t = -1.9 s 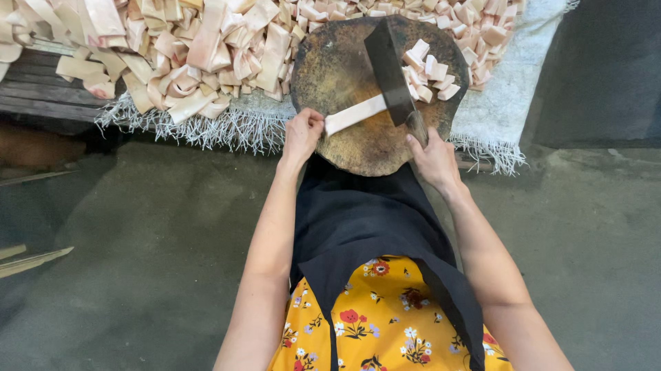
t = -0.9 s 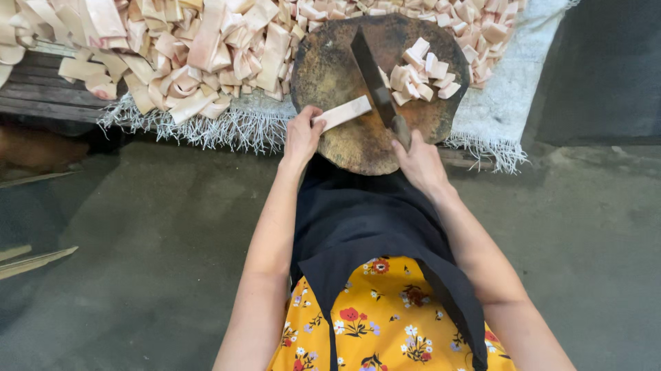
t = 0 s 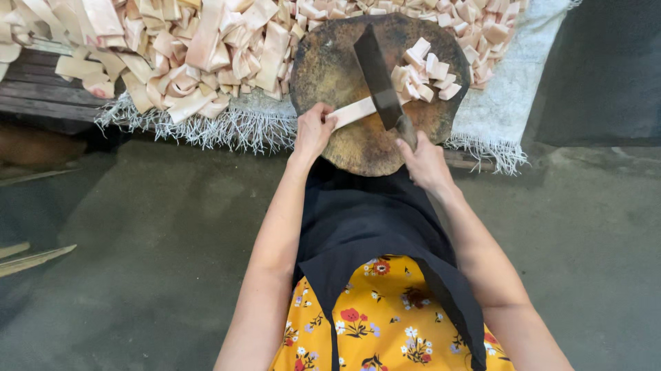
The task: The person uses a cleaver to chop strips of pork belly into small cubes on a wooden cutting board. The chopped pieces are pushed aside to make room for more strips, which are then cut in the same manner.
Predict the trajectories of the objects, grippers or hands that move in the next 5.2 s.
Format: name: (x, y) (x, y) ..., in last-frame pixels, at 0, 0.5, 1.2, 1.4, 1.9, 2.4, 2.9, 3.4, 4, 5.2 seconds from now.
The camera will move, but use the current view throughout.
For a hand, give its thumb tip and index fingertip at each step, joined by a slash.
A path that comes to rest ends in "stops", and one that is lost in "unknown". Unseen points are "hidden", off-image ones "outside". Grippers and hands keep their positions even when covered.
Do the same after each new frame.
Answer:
metal cleaver with wooden handle: (381, 85) (416, 59) (418, 54) (368, 92) (387, 64) (367, 89) (368, 72) (387, 73) (469, 77) (415, 82)
heap of chopped pork cubes: (423, 75) (423, 75) (423, 75) (423, 75) (423, 75) (423, 75) (423, 75) (423, 75) (455, 46) hidden
left hand: (334, 118)/(330, 111) (345, 117)/(339, 111) (349, 114)/(344, 108) (348, 114)/(344, 108) (350, 113)/(346, 107) (350, 113)/(345, 109) (337, 107)/(333, 101) (354, 118)/(350, 110) (441, 114)/(425, 69) (300, 9)/outside
right hand: (402, 142)/(414, 148) (407, 137)/(420, 133) (409, 134)/(421, 129) (387, 145)/(405, 143) (403, 139)/(413, 135) (387, 147)/(401, 150) (384, 147)/(398, 139) (400, 136)/(405, 140) (449, 139)/(461, 140) (422, 145)/(436, 147)

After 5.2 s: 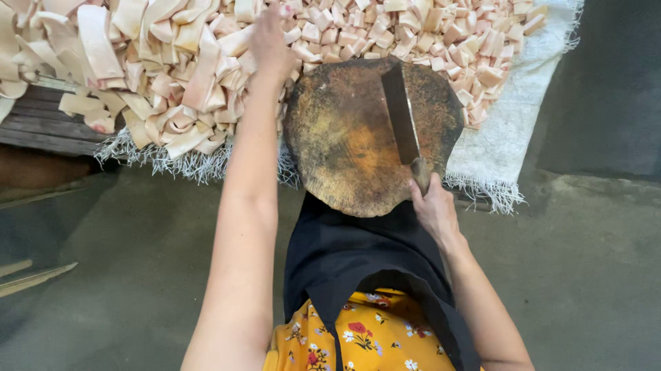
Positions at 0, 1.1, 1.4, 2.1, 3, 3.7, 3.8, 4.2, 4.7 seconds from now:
metal cleaver with wooden handle: (403, 121) (410, 122) (416, 122) (418, 122) (434, 105) (434, 96) (443, 100) (391, 120) (375, 122)
long flat pork belly strip: hidden (316, 121) (285, 109) (300, 125) stops
left hand: (291, 47)/(277, 4) (324, 130)/(322, 118) (276, 123)/(286, 110) (335, 129)/(324, 115) (339, 143)/(333, 136) stops
right hand: (410, 182)/(425, 183) (417, 181)/(425, 184) (420, 184)/(434, 180) (417, 184)/(430, 183) (416, 183)/(431, 179) (426, 175)/(433, 176) (416, 176)/(426, 172) (402, 177)/(409, 176) (387, 175)/(403, 174)

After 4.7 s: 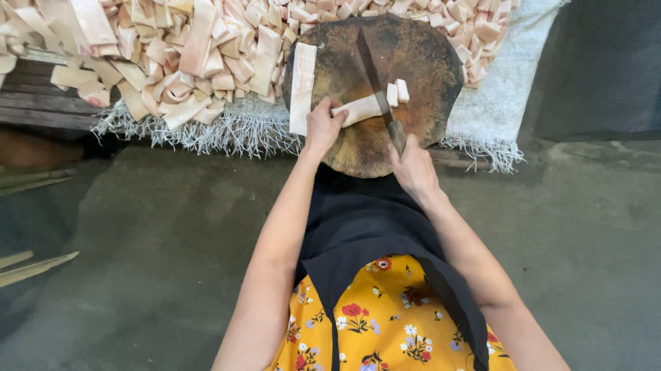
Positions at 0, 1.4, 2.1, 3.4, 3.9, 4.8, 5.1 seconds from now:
metal cleaver with wooden handle: (377, 86) (383, 67) (436, 52) (383, 81) (365, 91) (398, 89) (403, 88)
small cluster of pork cubes: (398, 93) (398, 93) (398, 93) (398, 93) (398, 93) (419, 90) (427, 90)
left hand: (344, 112)/(337, 107) (349, 112)/(342, 106) (349, 112)/(343, 106) (350, 107)/(348, 102) (353, 109)/(348, 102) (304, 113)/(288, 103) (311, 109)/(300, 101)
right hand: (390, 139)/(406, 138) (392, 140)/(406, 132) (419, 134)/(426, 131) (397, 144)/(404, 144) (383, 144)/(396, 143) (411, 147)/(424, 144) (412, 147)/(425, 146)

